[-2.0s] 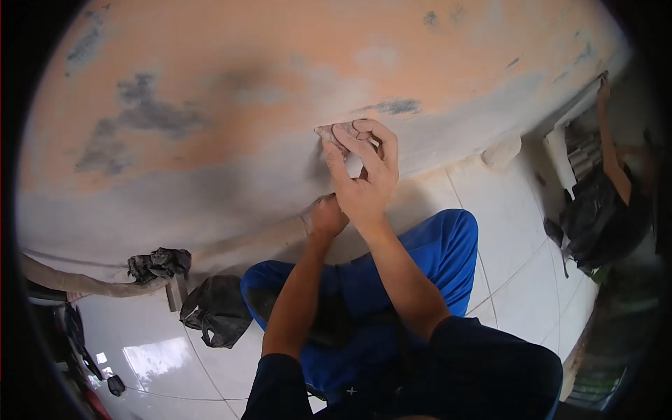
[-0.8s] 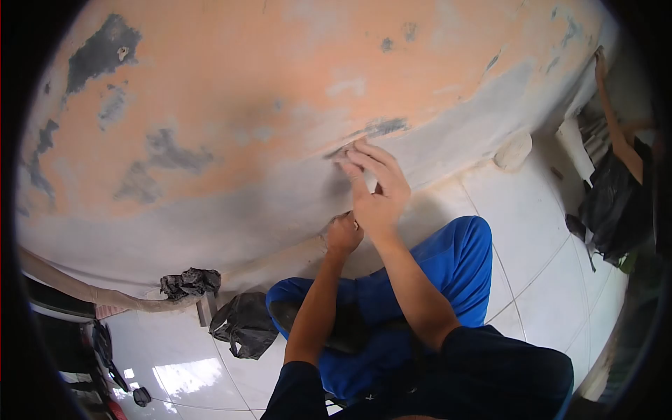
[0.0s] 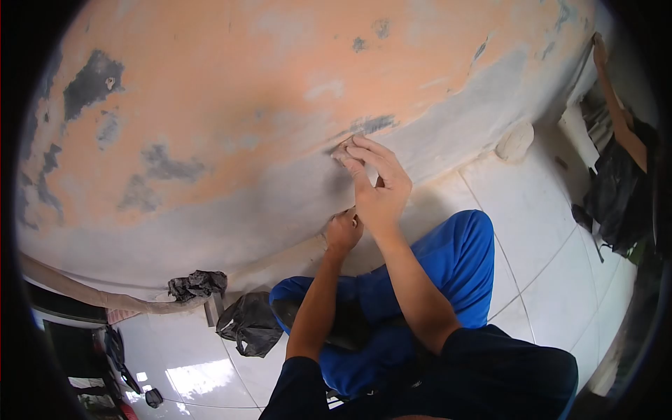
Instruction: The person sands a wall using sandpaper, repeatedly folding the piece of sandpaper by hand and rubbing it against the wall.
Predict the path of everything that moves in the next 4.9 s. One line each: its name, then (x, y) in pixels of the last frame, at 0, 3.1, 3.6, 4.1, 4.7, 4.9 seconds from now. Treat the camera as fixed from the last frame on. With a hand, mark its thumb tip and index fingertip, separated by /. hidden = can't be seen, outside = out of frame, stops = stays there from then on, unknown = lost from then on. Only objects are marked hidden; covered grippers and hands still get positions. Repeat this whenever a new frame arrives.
folded piece of sandpaper: (344, 150) (324, 158) (316, 160) (328, 158) (366, 180) (389, 189)
right hand: (342, 164)/(342, 155) (336, 166)/(337, 157) (327, 170)/(330, 160) (336, 167)/(337, 156) (380, 185)/(364, 167) (407, 195)/(385, 178)

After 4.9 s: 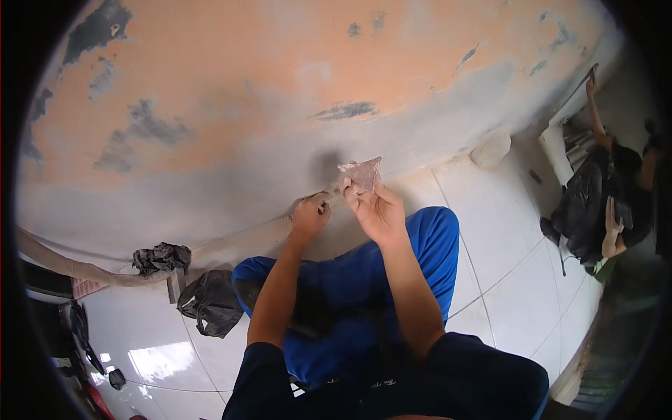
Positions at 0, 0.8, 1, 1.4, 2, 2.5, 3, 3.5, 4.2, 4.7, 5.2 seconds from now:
folded piece of sandpaper: (362, 173) (350, 200) (344, 200) (340, 201) (341, 207) (344, 205) (342, 212) (332, 218) (277, 238) (286, 237) (317, 221)
left hand: (330, 208)/(329, 200) (352, 212)/(351, 198) (349, 206)/(349, 197) (343, 213)/(340, 208) (342, 218)/(337, 214) (343, 218)/(337, 215) (346, 216)/(342, 205) (329, 227)/(325, 210) (268, 250)/(268, 241) (281, 245)/(279, 242) (311, 241)/(313, 227)
right hand: (379, 180)/(360, 163) (359, 191)/(357, 191) (354, 194)/(354, 191) (342, 213)/(346, 191) (343, 217)/(346, 192) (345, 224)/(346, 191) (344, 229)/(345, 206) (332, 235)/(332, 210) (293, 230)/(281, 223) (298, 231)/(289, 229) (326, 212)/(321, 207)

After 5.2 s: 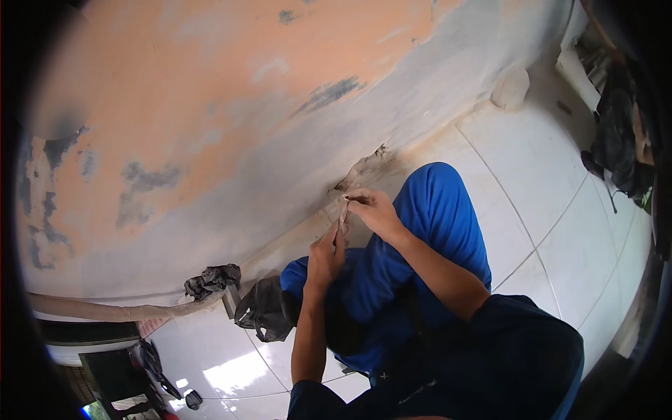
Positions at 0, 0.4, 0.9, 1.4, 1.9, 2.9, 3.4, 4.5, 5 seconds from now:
folded piece of sandpaper: (343, 211) (358, 192) (347, 194) (343, 200) (342, 203) (337, 215) (343, 206) (344, 197) (346, 195)
left hand: (341, 233)/(341, 218) (346, 201)/(349, 193) (336, 195)/(336, 203) (334, 200)/(333, 187) (327, 198)/(332, 189) (325, 211)/(328, 206) (336, 202)/(336, 194) (331, 201)/(332, 194) (339, 198)/(336, 184)
right hand: (349, 201)/(344, 196) (371, 180)/(366, 170) (350, 202)/(354, 179) (354, 197)/(352, 186) (356, 194)/(350, 187) (353, 203)/(340, 199) (355, 201)/(347, 192) (357, 195)/(351, 181) (356, 191)/(354, 184)

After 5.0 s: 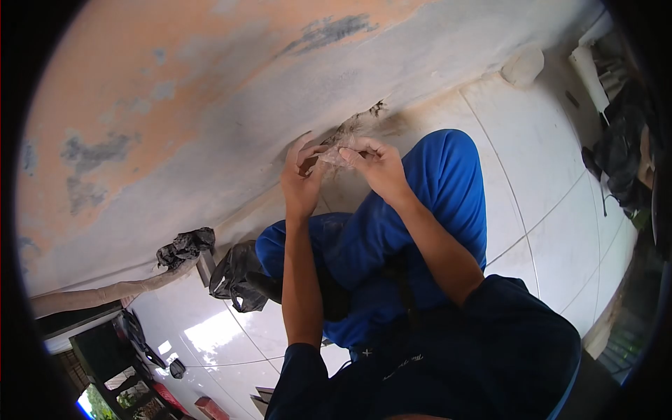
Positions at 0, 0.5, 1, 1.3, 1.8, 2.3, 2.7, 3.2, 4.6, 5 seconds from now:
folded piece of sandpaper: (335, 156) (336, 152) (339, 150) (337, 152) (345, 149) (332, 157) (345, 147) (342, 149) stops
left hand: (326, 159)/(323, 142) (329, 159)/(323, 147) (324, 158)/(318, 142) (306, 161)/(319, 141) (332, 161)/(324, 141) (312, 157)/(304, 144) (331, 156)/(321, 134) (329, 155)/(334, 140) (344, 160)/(338, 146) (338, 158)/(342, 149)
right hand: (347, 153)/(345, 143) (351, 151)/(357, 141) (357, 150)/(354, 139) (358, 148)/(351, 139) (361, 146)/(365, 135) (350, 156)/(353, 146) (363, 144)/(370, 140) (359, 141)/(370, 144) (354, 148)/(353, 146) (351, 149)/(353, 147)

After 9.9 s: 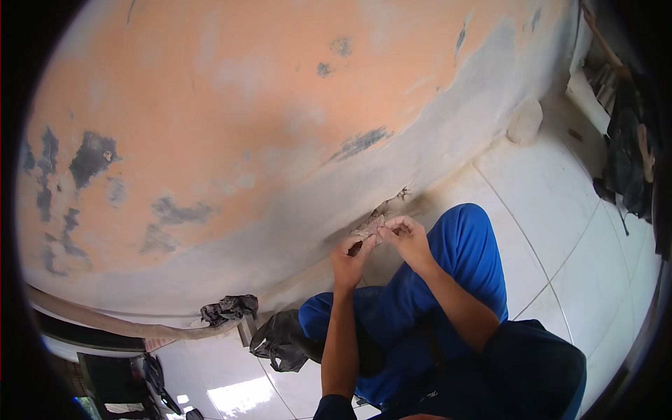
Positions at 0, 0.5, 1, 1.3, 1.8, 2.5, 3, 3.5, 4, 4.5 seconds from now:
folded piece of sandpaper: (371, 231) (377, 233) (380, 233) (381, 227) (369, 226) (376, 204) (337, 185) (331, 193) (332, 193) (313, 197)
left hand: (373, 239)/(371, 238) (377, 240)/(375, 245) (384, 241)/(379, 237) (384, 239)/(379, 236) (373, 238)/(369, 235) (351, 223)/(353, 213) (373, 224)/(371, 214) (380, 226)/(377, 217) (385, 227)/(380, 213) (389, 224)/(384, 216)
right hand: (384, 229)/(387, 226) (387, 231)/(391, 226) (392, 228)/(393, 226) (393, 227)/(394, 225) (378, 229)/(380, 223) (379, 205)/(383, 196) (340, 187)/(337, 179) (328, 188)/(327, 172) (337, 190)/(329, 178) (329, 199)/(317, 185)

